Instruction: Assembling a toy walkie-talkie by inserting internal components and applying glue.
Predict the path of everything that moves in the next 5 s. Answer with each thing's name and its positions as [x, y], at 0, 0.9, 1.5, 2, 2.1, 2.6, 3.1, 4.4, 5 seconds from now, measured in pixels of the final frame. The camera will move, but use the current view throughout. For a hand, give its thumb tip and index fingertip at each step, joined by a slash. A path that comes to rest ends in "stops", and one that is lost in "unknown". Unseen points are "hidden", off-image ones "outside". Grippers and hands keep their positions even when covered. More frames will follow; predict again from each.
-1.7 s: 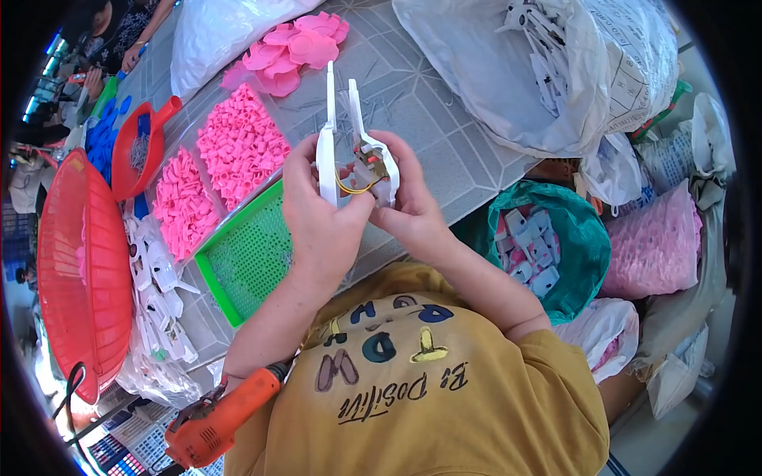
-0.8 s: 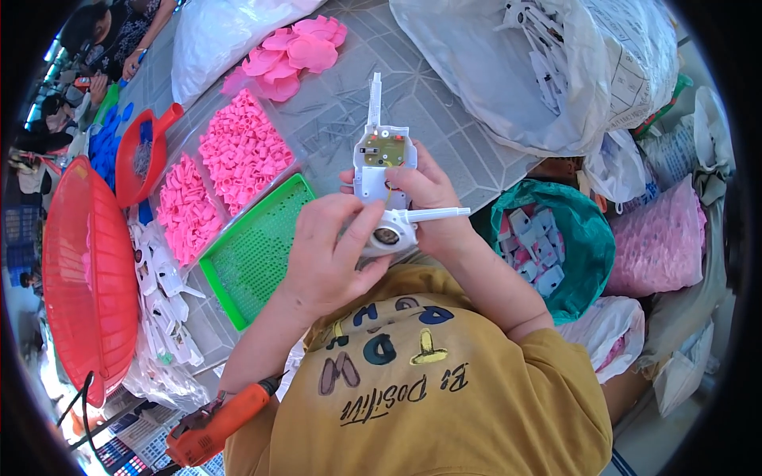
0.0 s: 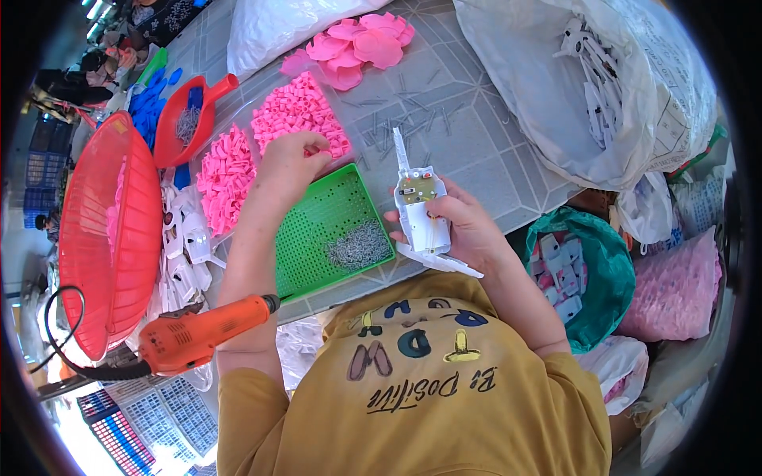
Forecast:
white walkie-talkie body with circuit board: [421, 209] [417, 221] [419, 225] [417, 229] [419, 228] [426, 208] [428, 207] stops
white front shell with speaker: [426, 258] [428, 273] [428, 279] [426, 282] [433, 281] [435, 260] [435, 260] [427, 265] [430, 263]
small pink knob: hidden [418, 178] [421, 179] [420, 180] [419, 172] [430, 170] [434, 166] [438, 161] [445, 156]
left hand: [324, 155]/[321, 146] [407, 173]/[410, 163] [410, 172]/[413, 161] [413, 173]/[409, 163] [399, 159]/[392, 144] [253, 188]/[251, 177] [241, 174]/[241, 165] [395, 195]/[400, 178] [404, 190]/[403, 173]
right hand: [429, 209]/[406, 181] [418, 214]/[407, 181] [419, 220]/[409, 180] [419, 219]/[406, 182] [426, 219]/[408, 183] [433, 208]/[414, 183] [434, 206]/[418, 175] [430, 208]/[420, 170] [437, 205]/[423, 167]

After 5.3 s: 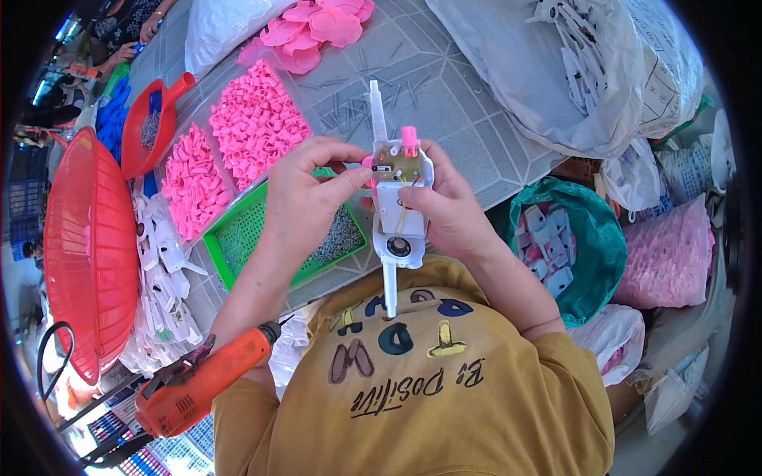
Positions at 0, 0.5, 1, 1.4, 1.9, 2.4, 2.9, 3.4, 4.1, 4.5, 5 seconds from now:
white walkie-talkie body with circuit board: [401, 190] [405, 196] [402, 200] [401, 201] [427, 156] [442, 139] [419, 155] [405, 151] [403, 149] [396, 146] [408, 158]
white front shell with speaker: [399, 245] [401, 255] [396, 256] [398, 258] [403, 209] [416, 180] [385, 165] [379, 172] [379, 172] [375, 173] [389, 171]
small pink knob: [410, 137] [412, 142] [406, 146] [404, 148] [454, 110] [465, 103] [424, 111] [402, 117] [401, 117] [391, 116] [407, 126]
pink side button: [368, 169] [373, 180] [378, 185] [376, 189] [409, 128] [417, 112] [400, 139] hidden hidden hidden hidden
left hand: [365, 176]/[361, 157] [369, 178]/[365, 164] [373, 171]/[369, 161] [372, 169]/[368, 167] [406, 235]/[401, 159] [414, 214]/[398, 157] [385, 171]/[374, 133] [374, 174]/[374, 144] [377, 177]/[376, 150] [371, 173]/[377, 148] [383, 176]/[382, 146]
right hand: [398, 186]/[392, 144] [404, 193]/[391, 156] [397, 193]/[393, 155] [399, 199]/[390, 161] [432, 146]/[427, 121] [438, 134]/[425, 108] [415, 156]/[420, 121] [397, 161]/[409, 134] [396, 162]/[408, 135] [390, 161]/[403, 133] [406, 161]/[408, 134]

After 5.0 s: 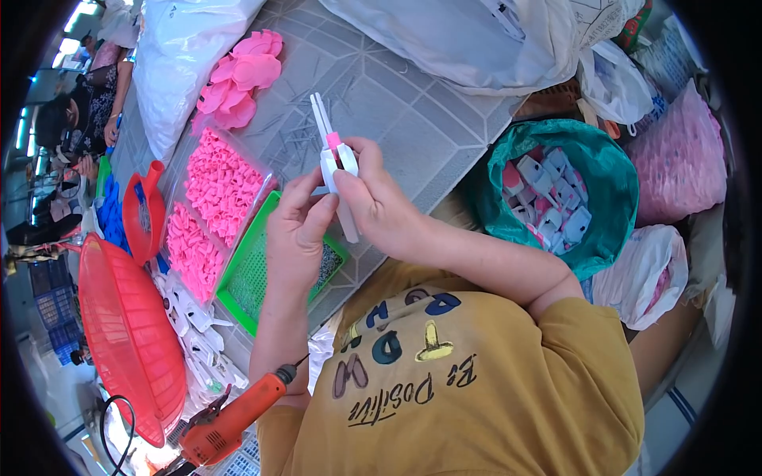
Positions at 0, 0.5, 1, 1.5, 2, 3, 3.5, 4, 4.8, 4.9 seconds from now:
white walkie-talkie body with circuit board: [346, 169] [355, 180] [359, 175] [364, 173] [369, 173] [377, 163] [373, 173] [367, 214] [388, 228] [391, 217]
white front shell with speaker: [335, 188] [336, 179] [352, 182] [378, 175] [381, 181] [391, 166] [381, 182] [373, 218] [390, 225] [393, 213]
small pink knob: [333, 140] [347, 141] [376, 147] [403, 119] [413, 127] [405, 129] [401, 130] [377, 163] [386, 174] [392, 160]
pink side button: hidden hidden [327, 158] [356, 153] [361, 168] [382, 123] [356, 161] [339, 204] [359, 217] [362, 200]
left hand: [329, 196]/[324, 166] [357, 204]/[314, 161] [366, 210]/[326, 162] [360, 217]/[339, 193] [361, 217]/[343, 196] [377, 217]/[361, 200] [360, 212]/[342, 166] [335, 212]/[305, 176] [291, 138]/[280, 119] [243, 112]/[234, 101]
right hand: [340, 175]/[342, 145] [358, 166]/[339, 140] [349, 165]/[348, 149] [393, 126]/[366, 117] [384, 160]/[371, 128] [411, 104]/[376, 107] [381, 158]/[365, 130] [349, 196]/[344, 178] [363, 196]/[353, 190] [370, 173]/[361, 170]

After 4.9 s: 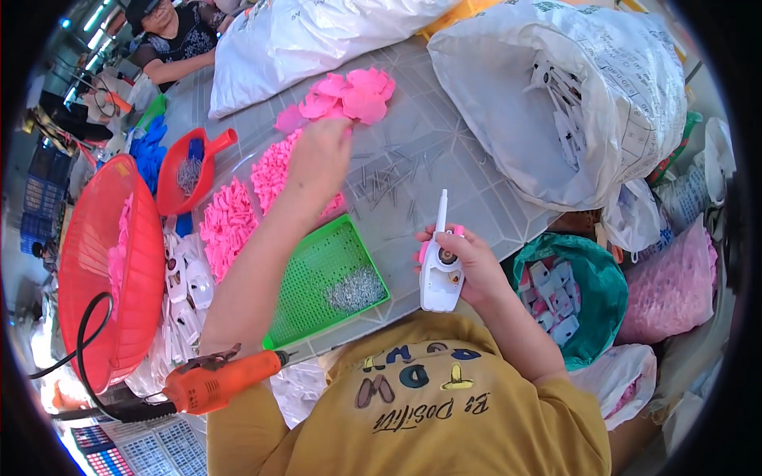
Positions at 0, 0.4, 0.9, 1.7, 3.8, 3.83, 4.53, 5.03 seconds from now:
white walkie-talkie body with circuit board: [441, 274] [443, 252] [452, 217] [441, 228] [423, 236] [421, 235] [419, 259] [378, 283]
white front shell with speaker: [443, 271] [446, 251] [453, 215] [440, 217] hidden hidden hidden hidden
small pink knob: [458, 230] [468, 215] [467, 213] [466, 210] [434, 248] [432, 247] [402, 213] [350, 245]
pink side button: [423, 252] [429, 230] hidden hidden hidden hidden [443, 233] [394, 254]
pink rounded cover plate: hidden hidden [427, 219] [431, 240] [418, 218] [416, 218] hidden hidden
orange electric screwdriver: [221, 381] [221, 381] [221, 381] [221, 381] [221, 381] [221, 381] [221, 381] [186, 372]
left hand: [351, 135]/[345, 121] [318, 104]/[311, 101] [390, 212]/[399, 197] [401, 241]/[410, 224] [425, 263]/[405, 209] [428, 261]/[406, 210] [373, 256]/[363, 218] [218, 397]/[194, 333]
right hand: [440, 234]/[428, 228] [449, 215]/[436, 207] [489, 173]/[447, 178] [432, 230]/[438, 190] [417, 246]/[430, 214] [418, 247]/[429, 214] [414, 240]/[411, 225] [371, 267]/[363, 251]

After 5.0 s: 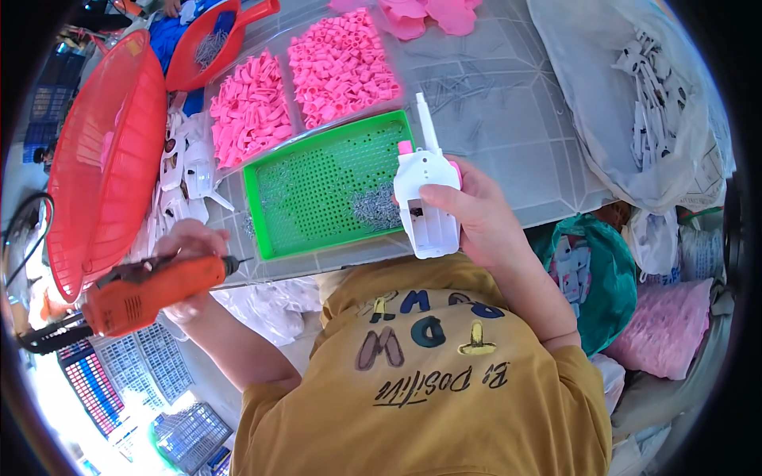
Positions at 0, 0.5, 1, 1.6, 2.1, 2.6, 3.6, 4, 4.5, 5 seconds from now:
white walkie-talkie body with circuit board: [427, 202] [401, 207] [403, 207] [401, 207] [402, 206] [401, 208] [431, 177] [428, 175] stops
small pink knob: [405, 148] [376, 156] [374, 158] [372, 159] [373, 156] [370, 160] [435, 119] [428, 118] stops
pink side button: [456, 174] [427, 176] [426, 173] [424, 173] [423, 172] [420, 175] [468, 155] [464, 153] stops
orange electric screwdriver: [152, 292] [213, 150] [222, 142] [208, 178] [225, 171] [232, 170] [258, 168] [257, 181] [252, 237] [278, 202]
left hand: [195, 320]/[175, 231] [286, 145]/[273, 114] [295, 141]/[282, 112] [286, 189]/[283, 121] [304, 188]/[298, 122] [322, 182]/[314, 124] [331, 176]/[327, 140] [336, 179]/[325, 150] [336, 241]/[326, 182] [386, 209]/[372, 179]
right hand: [428, 181]/[415, 159] [393, 185]/[389, 168] [393, 182]/[387, 168] [390, 185]/[385, 168] [389, 182]/[385, 170] [388, 189]/[384, 172] [446, 152]/[436, 135] [439, 149]/[429, 136] [434, 152]/[423, 137] [431, 152]/[422, 136]

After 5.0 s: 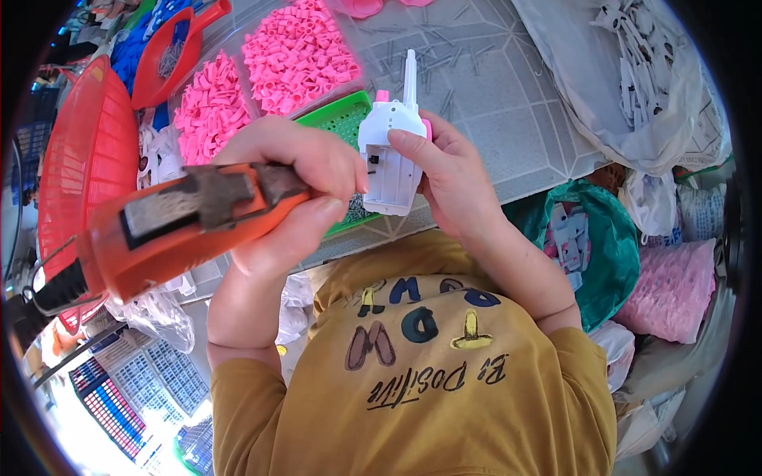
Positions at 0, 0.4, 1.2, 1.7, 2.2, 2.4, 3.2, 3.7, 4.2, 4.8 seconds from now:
white walkie-talkie body with circuit board: [392, 157] [392, 157] [392, 159] [393, 159] [394, 154] [394, 154] [453, 146] [480, 154] [486, 206] [461, 227]
small pink knob: [382, 95] [386, 95] [384, 97] [386, 96] [384, 96] [385, 99] [446, 82] [474, 95] [483, 152] [436, 184]
pink side button: [427, 130] [430, 131] [428, 129] [429, 128] [426, 130] [426, 134] [489, 136] [506, 174] [519, 201] hidden
orange electric screwdriver: [202, 220] [183, 238] [199, 210] [167, 266] [217, 254] [227, 253] [285, 408] stops
left hand: [332, 205]/[310, 174] [317, 219]/[302, 161] [278, 189]/[259, 161] [258, 223]/[231, 184] [375, 231]/[352, 180] [384, 228]/[364, 187] [131, 322]/[332, 283] [358, 339]/[480, 246] [433, 75]/[426, 52] [274, 48]/[268, 44]
right hand: [395, 131]/[385, 115] [397, 131]/[389, 112] [399, 134]/[394, 110] [402, 130]/[388, 109] [399, 131]/[385, 115] [397, 134]/[384, 117] [474, 131]/[450, 86] [513, 135]/[476, 94] [512, 161]/[481, 139] [465, 178]/[441, 166]

